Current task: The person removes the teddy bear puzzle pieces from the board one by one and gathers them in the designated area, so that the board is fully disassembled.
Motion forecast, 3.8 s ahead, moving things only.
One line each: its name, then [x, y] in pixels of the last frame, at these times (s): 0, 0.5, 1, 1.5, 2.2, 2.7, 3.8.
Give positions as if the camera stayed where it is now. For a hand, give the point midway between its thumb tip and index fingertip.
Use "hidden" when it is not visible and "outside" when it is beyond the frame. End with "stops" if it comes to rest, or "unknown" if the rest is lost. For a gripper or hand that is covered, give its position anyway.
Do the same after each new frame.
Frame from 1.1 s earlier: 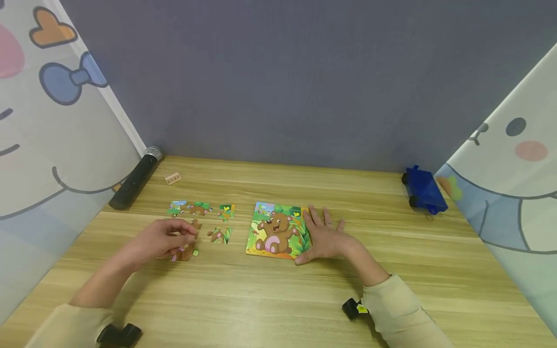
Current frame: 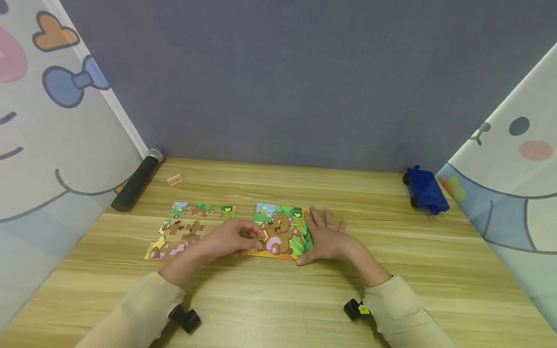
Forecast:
green leaf-patterned corner puzzle piece: [298, 247] [298, 247] [298, 247] [298, 245] [298, 244] [297, 243] [270, 240]
left hand: [260, 248] [273, 248] [284, 247] [295, 245] [295, 243] [294, 240] [266, 234]

